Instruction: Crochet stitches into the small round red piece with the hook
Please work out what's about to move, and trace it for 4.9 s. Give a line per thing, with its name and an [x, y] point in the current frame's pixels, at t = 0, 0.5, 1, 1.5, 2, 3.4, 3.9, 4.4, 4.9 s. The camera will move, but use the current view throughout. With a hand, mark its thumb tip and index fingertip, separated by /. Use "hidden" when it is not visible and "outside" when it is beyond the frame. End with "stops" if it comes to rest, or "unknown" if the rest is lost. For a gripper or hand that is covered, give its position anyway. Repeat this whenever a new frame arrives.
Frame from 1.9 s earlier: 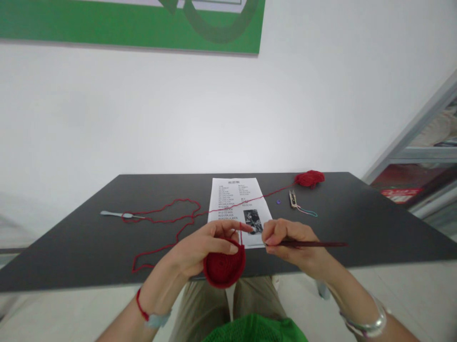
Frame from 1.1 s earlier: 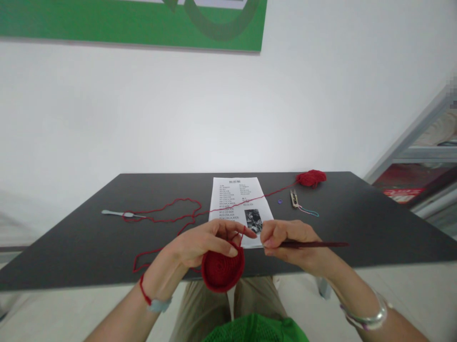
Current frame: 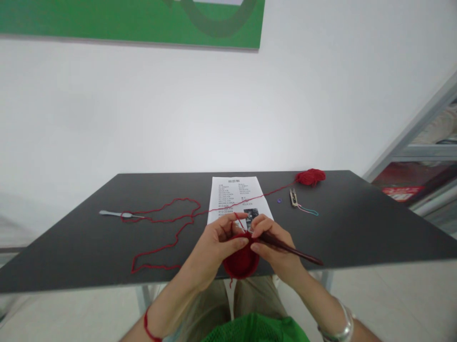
small round red crochet piece: [241, 258] [247, 258] [244, 256] [245, 258] [247, 258] [239, 252] stops
crochet hook with dark red handle: [281, 246] [277, 239] [281, 244] [280, 239] [282, 242] [288, 237] [295, 244] [297, 254] [288, 240]
left hand: [253, 240]/[249, 217] [250, 240]/[247, 218] [252, 237]/[244, 214] [252, 240]/[244, 210] [254, 241]/[246, 214] [243, 235]/[234, 203] [242, 236]/[235, 204] [242, 236]/[236, 204] [244, 239]/[234, 200]
right hand: [252, 244]/[255, 240] [255, 237]/[261, 237] [257, 236]/[259, 237] [257, 237]/[262, 237] [260, 236]/[266, 237] [265, 234]/[271, 238] [262, 237]/[270, 244] [260, 240]/[267, 249] [261, 236]/[269, 239]

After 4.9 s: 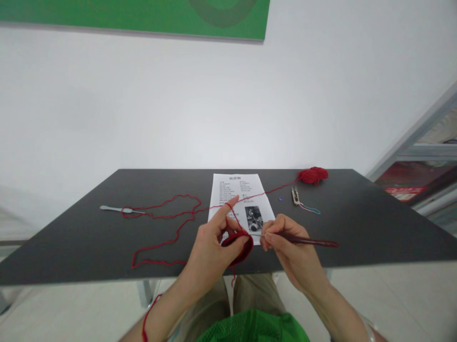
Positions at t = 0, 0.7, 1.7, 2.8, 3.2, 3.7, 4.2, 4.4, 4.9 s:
small round red crochet piece: [239, 247] [238, 255] [235, 252] [235, 244] [242, 250] [242, 256] [245, 252] [245, 247] [243, 255]
crochet hook with dark red handle: [293, 239] [291, 255] [295, 260] [283, 233] [285, 237] [295, 235] [297, 252] [287, 271] [283, 268]
left hand: [246, 237]/[237, 197] [252, 238]/[238, 199] [249, 236]/[236, 201] [249, 233]/[236, 197] [250, 231]/[236, 200] [248, 233]/[234, 200] [247, 229]/[228, 197] [244, 226]/[227, 196] [254, 238]/[244, 204]
right hand: [265, 235]/[273, 238] [260, 244]/[266, 245] [264, 244]/[270, 250] [263, 232]/[270, 234] [261, 229]/[266, 232] [263, 235]/[272, 239] [261, 238]/[265, 247] [258, 242]/[258, 251] [252, 246]/[249, 254]

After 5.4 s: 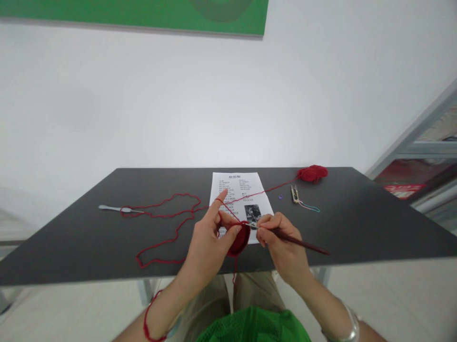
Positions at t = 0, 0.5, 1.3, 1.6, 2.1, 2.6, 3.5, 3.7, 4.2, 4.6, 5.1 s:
small round red crochet piece: [239, 240] [239, 243] [234, 251] [231, 258] [224, 267] [236, 248] [235, 246] [237, 242] [241, 254] [238, 241] [235, 239]
crochet hook with dark red handle: [286, 237] [298, 244] [292, 243] [298, 241] [302, 250] [286, 230] [296, 250] [295, 259] [276, 278] [287, 239] [303, 252]
left hand: [240, 225]/[226, 190] [237, 228]/[234, 192] [246, 233]/[239, 202] [246, 241]/[246, 206] [240, 252]/[250, 218] [244, 235]/[243, 202] [245, 228]/[236, 198] [241, 227]/[235, 199] [253, 236]/[245, 205] [240, 226]/[232, 191] [232, 230]/[243, 200]
right hand: [260, 231]/[264, 237] [262, 237]/[270, 241] [259, 235]/[265, 239] [265, 242]/[274, 245] [265, 252]/[277, 263] [266, 236]/[274, 234] [261, 237]/[268, 245] [261, 238]/[262, 247] [252, 246]/[247, 259] [260, 233]/[266, 239] [264, 241]/[270, 251]

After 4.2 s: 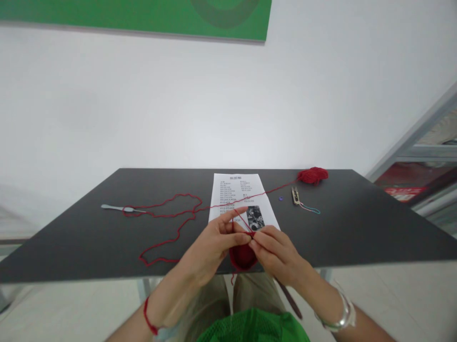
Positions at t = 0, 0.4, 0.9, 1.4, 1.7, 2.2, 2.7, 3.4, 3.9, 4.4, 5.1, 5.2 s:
small round red crochet piece: [243, 254] [239, 241] [237, 239] [243, 253] [236, 252] [227, 265] [236, 244] [236, 245] [239, 238] [245, 260] [238, 236] [238, 237]
crochet hook with dark red handle: [276, 277] [287, 240] [302, 253] [269, 273] [290, 243] [302, 243] [289, 238] [296, 247] [296, 249] [288, 268] [300, 265] [302, 259]
left hand: [254, 237]/[247, 206] [242, 227]/[233, 193] [234, 230]/[244, 201] [256, 235]/[247, 204] [247, 233]/[243, 205] [246, 250]/[252, 221] [250, 233]/[245, 208] [247, 230]/[240, 205] [241, 227]/[240, 204] [255, 237]/[249, 207] [240, 229]/[246, 221] [240, 231]/[245, 230]
right hand: [253, 247]/[248, 259] [261, 234]/[267, 240] [264, 242]/[271, 252] [253, 247]/[250, 254] [259, 234]/[264, 239] [269, 248]/[279, 250] [262, 232]/[268, 234] [262, 234]/[269, 241] [262, 235]/[266, 244] [256, 246]/[255, 258] [265, 245]/[266, 256] [266, 244]/[269, 254]

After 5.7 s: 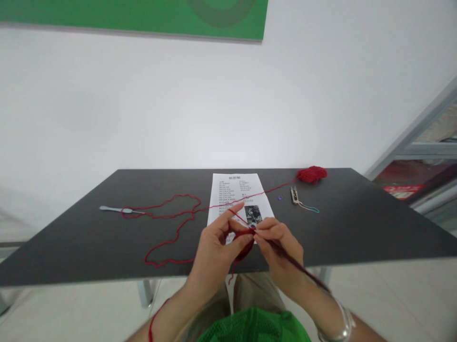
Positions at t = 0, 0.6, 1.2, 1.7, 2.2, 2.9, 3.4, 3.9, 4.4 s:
small round red crochet piece: [243, 245] [232, 249] [226, 253] [236, 239] [239, 245] [236, 246] [238, 242] [237, 237] [240, 241]
crochet hook with dark red handle: [290, 259] [296, 248] [297, 229] [280, 228] [275, 224] [292, 244] [277, 267] [284, 259] [281, 230]
left hand: [252, 232]/[244, 205] [245, 232]/[241, 205] [243, 241]/[250, 220] [244, 225]/[240, 204] [248, 229]/[242, 205] [246, 229]/[238, 200] [247, 229]/[241, 203] [243, 226]/[238, 198] [246, 230]/[244, 201]
right hand: [256, 237]/[259, 242] [262, 239]/[268, 243] [269, 240]/[277, 239] [260, 222]/[266, 226] [260, 218]/[265, 223] [259, 236]/[265, 239] [252, 241]/[248, 247] [256, 237]/[253, 245] [259, 229]/[266, 234]

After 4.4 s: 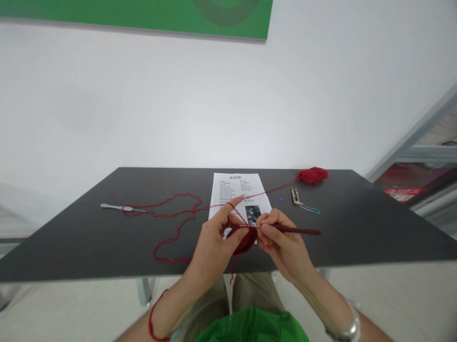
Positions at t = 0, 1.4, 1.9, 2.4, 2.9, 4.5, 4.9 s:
small round red crochet piece: [242, 239] [237, 240] [238, 246] [238, 245] [239, 237] [241, 254] [231, 251]
crochet hook with dark red handle: [284, 229] [283, 223] [284, 225] [295, 256] [283, 274] [278, 273] [299, 244]
left hand: [249, 229]/[246, 200] [246, 229]/[245, 208] [249, 230]/[245, 209] [246, 229]/[242, 210] [243, 228]/[248, 220] [253, 233]/[249, 208] [245, 236]/[246, 211]
right hand: [262, 228]/[269, 233] [264, 225]/[270, 227] [266, 223]/[272, 227] [261, 238]/[264, 246] [256, 241]/[254, 247] [250, 242]/[254, 245] [264, 239]/[270, 245]

